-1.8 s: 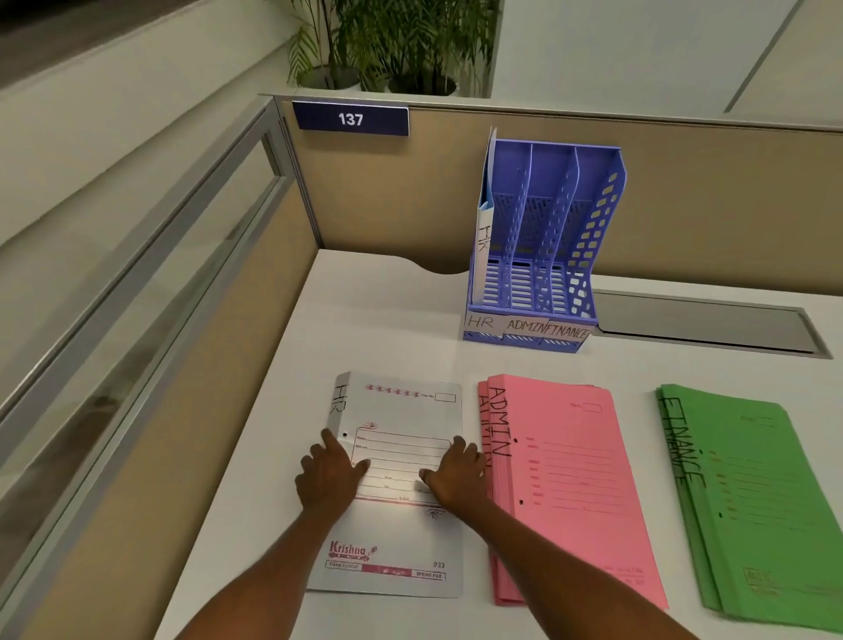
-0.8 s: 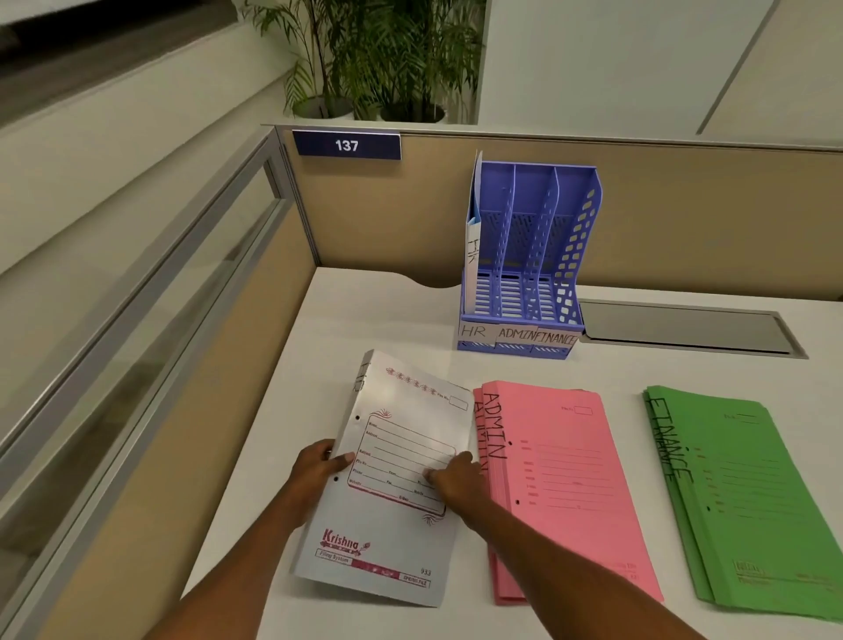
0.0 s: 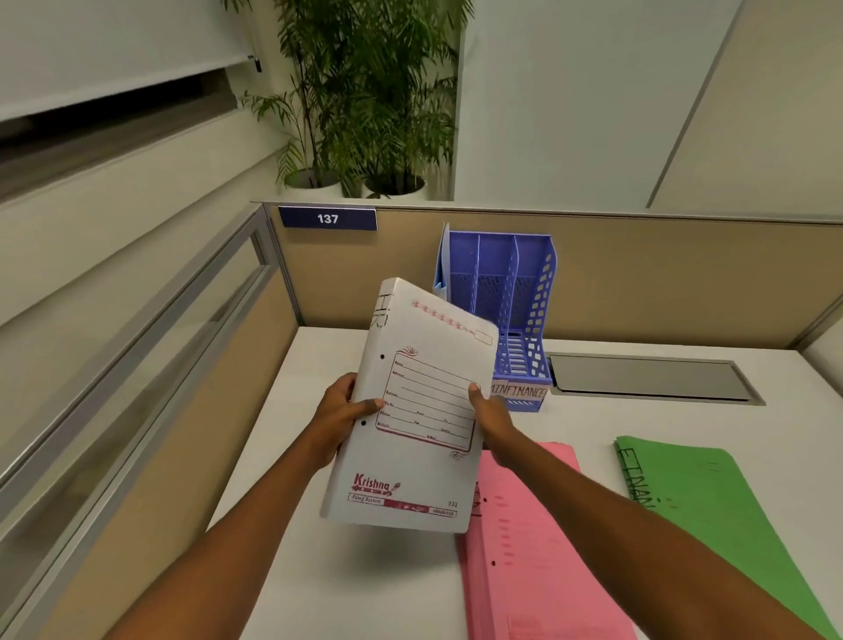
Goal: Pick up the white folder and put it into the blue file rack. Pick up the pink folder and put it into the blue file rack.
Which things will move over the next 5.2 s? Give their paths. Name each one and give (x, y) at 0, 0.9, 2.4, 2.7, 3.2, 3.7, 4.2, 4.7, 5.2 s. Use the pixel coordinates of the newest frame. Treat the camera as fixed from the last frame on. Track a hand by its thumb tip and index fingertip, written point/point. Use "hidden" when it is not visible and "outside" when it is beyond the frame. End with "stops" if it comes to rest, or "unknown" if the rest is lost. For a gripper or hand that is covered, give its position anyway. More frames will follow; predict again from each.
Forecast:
white HR folder: (416, 402) (455, 273) (446, 289) (445, 300) stops
left hand: (385, 401)/(377, 383) (450, 302)/(417, 296) (462, 339)/(443, 344) (464, 345)/(449, 353) (461, 354)/(438, 357) (457, 418)/(433, 414) (473, 488)/(449, 469) (494, 522)/(466, 490) (517, 528)/(467, 517)
right hand: (470, 385)/(482, 396) (499, 219)/(493, 235) (455, 220)/(448, 239) (443, 253)/(447, 267) (452, 244)/(453, 269) (484, 298)/(482, 327) (527, 422)/(532, 455) (546, 508)/(575, 496) (569, 528)/(594, 515)

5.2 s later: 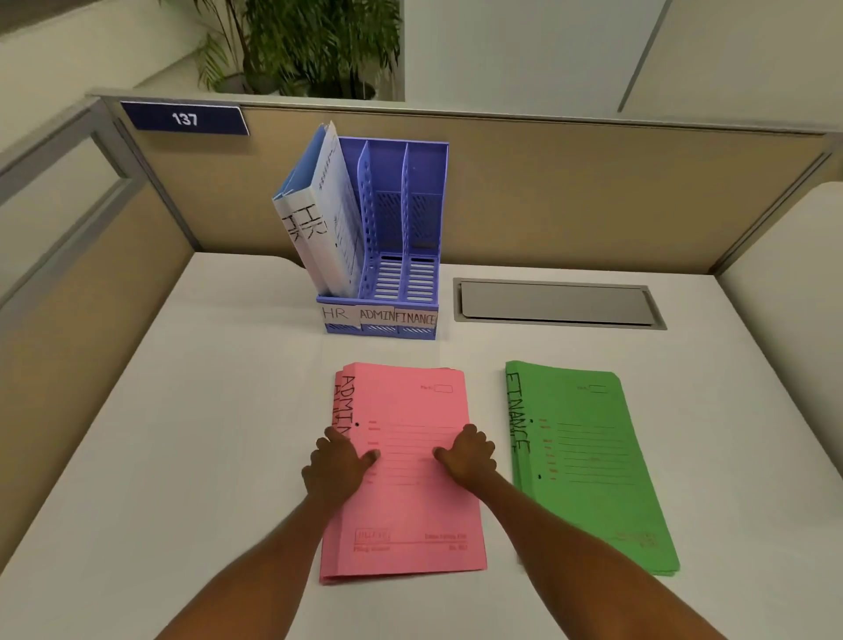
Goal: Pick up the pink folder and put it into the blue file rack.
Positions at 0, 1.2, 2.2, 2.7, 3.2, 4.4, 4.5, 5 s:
pink ADMIN folder: (406, 465) (414, 422) (405, 282) (367, 233) (339, 189) (354, 186) (353, 194) (361, 213)
left hand: (380, 451)/(334, 441) (374, 411)/(373, 388) (370, 287)/(357, 253) (336, 242)/(316, 218) (337, 223)/(303, 201) (366, 234)/(334, 220) (366, 241)/(337, 227) (375, 271)/(350, 253)
right hand: (434, 449)/(466, 437) (457, 386)/(474, 401) (451, 254)/(451, 253) (412, 184)/(417, 181) (381, 92)/(356, 120) (371, 94)/(368, 117) (363, 109)/(363, 129) (355, 149)/(364, 167)

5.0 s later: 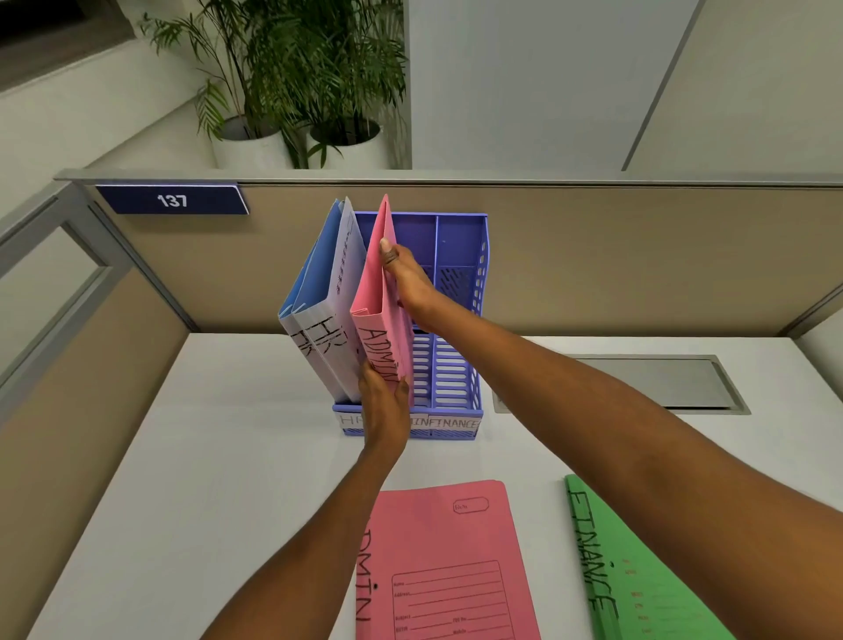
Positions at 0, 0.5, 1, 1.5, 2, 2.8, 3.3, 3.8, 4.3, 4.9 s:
pink ADMIN folder: (445, 578) (445, 578) (445, 578) (445, 578) (443, 601) (440, 611) (440, 576) (439, 499) (417, 416) (391, 316)
left hand: (406, 378)/(373, 355) (401, 378)/(369, 362) (395, 431)/(361, 411) (385, 551)/(346, 517) (393, 624)/(353, 595) outside/(374, 638) (389, 619)/(386, 590) (382, 563)/(376, 523) (371, 452)/(350, 428) (347, 391)/(316, 385)
right hand: (380, 237)/(387, 248) (388, 252)/(396, 265) (420, 328)/(428, 329) (455, 503)/(482, 475) (475, 621)/(502, 577) (512, 629)/(525, 625) (505, 592)/(541, 591) (503, 528)/(525, 514) (479, 416)/(499, 406) (460, 270)/(463, 290)

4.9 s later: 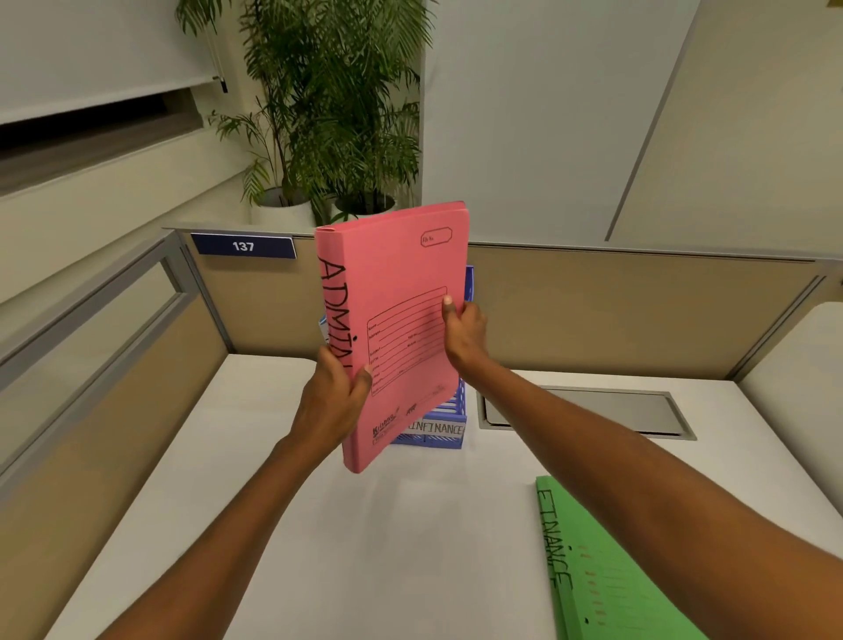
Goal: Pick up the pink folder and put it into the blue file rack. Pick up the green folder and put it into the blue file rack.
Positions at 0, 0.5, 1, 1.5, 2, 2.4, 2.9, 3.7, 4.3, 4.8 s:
pink ADMIN folder: (398, 330) (379, 304) (378, 289) (389, 300) (400, 303) (402, 308) (402, 328) stops
left hand: (368, 363)/(348, 358) (373, 362)/(345, 355) (392, 366)/(362, 357) (400, 373)/(376, 361) (413, 373)/(389, 364) (414, 375)/(391, 368) (417, 393)/(397, 388) (441, 433)/(422, 410) (516, 494)/(497, 465) (573, 543)/(548, 519)
right hand: (446, 294)/(450, 312) (430, 242)/(424, 260) (415, 206)/(412, 230) (422, 211)/(415, 228) (420, 225)/(425, 234) (402, 243)/(412, 249) (391, 302)/(405, 285) (442, 329)/(454, 335) (568, 433)/(583, 434) (633, 521)/(647, 517)

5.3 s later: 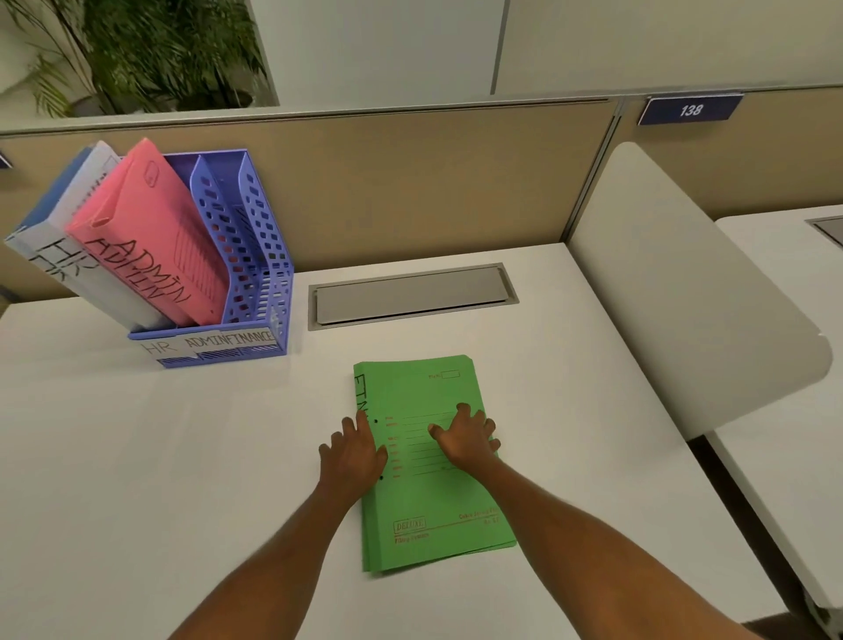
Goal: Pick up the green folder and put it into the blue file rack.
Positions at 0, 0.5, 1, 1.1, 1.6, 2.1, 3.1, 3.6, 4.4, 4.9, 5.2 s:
green FINANCE folder: (429, 458) (430, 456) (430, 452) (430, 450) (419, 415) (363, 369) (194, 242) (119, 206) (168, 193) (187, 217) (196, 225)
left hand: (383, 445)/(358, 415) (398, 460)/(360, 440) (394, 461)/(376, 436) (396, 457)/(379, 431) (382, 425)/(371, 400) (327, 388)/(317, 362) (157, 269)/(113, 243) (96, 246)/(61, 255) (183, 257)/(158, 261) (205, 286)/(189, 294) (210, 288)/(193, 289)
right hand: (429, 426)/(462, 409) (438, 440)/(477, 413) (442, 437)/(480, 414) (442, 436)/(481, 414) (436, 398)/(477, 383) (387, 340)/(422, 328) (234, 177)/(252, 199) (157, 142)/(188, 165) (160, 109)/(182, 127) (172, 149)/(198, 161) (167, 160)/(194, 171)

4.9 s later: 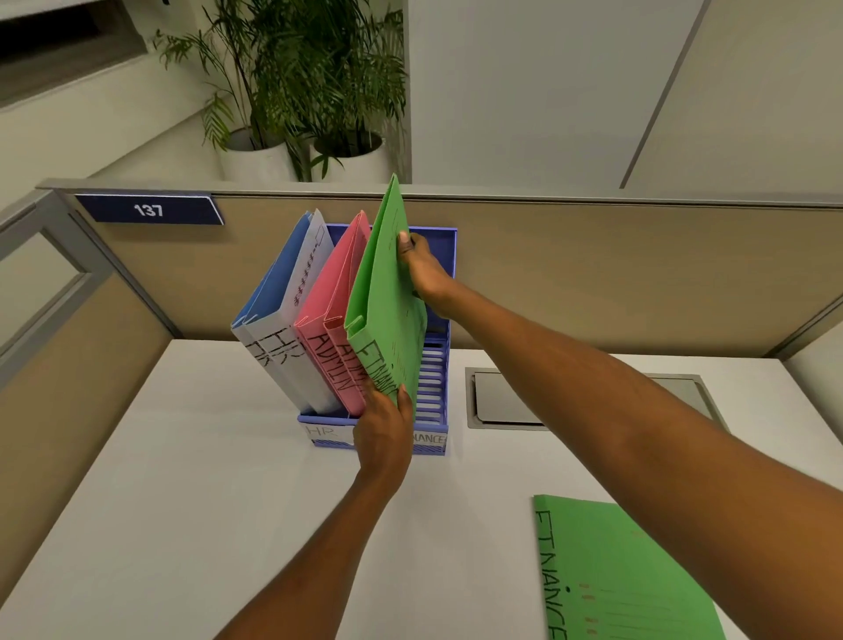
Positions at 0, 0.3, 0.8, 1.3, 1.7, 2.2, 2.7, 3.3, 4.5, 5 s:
green FINANCE folder: (389, 301) (395, 309) (401, 321) (404, 324) (404, 324) (404, 324) (404, 324) (404, 324) (404, 324) hidden
green FINANCE folder: (622, 587) (622, 587) (622, 587) (622, 587) (622, 587) (622, 587) outside outside (521, 467) (440, 348)
left hand: (404, 388)/(378, 390) (405, 389)/(381, 382) (413, 400)/(389, 395) (419, 438)/(384, 432) (497, 521)/(444, 475) (576, 614)/(526, 553) outside/(555, 590) outside/(559, 637) (502, 499)/(482, 469) (420, 401)/(385, 406)
right hand: (399, 232)/(407, 238) (392, 244)/(401, 248) (398, 267)/(405, 271) (452, 335)/(444, 337) (520, 436)/(531, 427) (624, 537)/(634, 533) (683, 604)/(711, 608) (702, 628)/(734, 638) (602, 445)/(610, 442) (516, 290)/(519, 296)

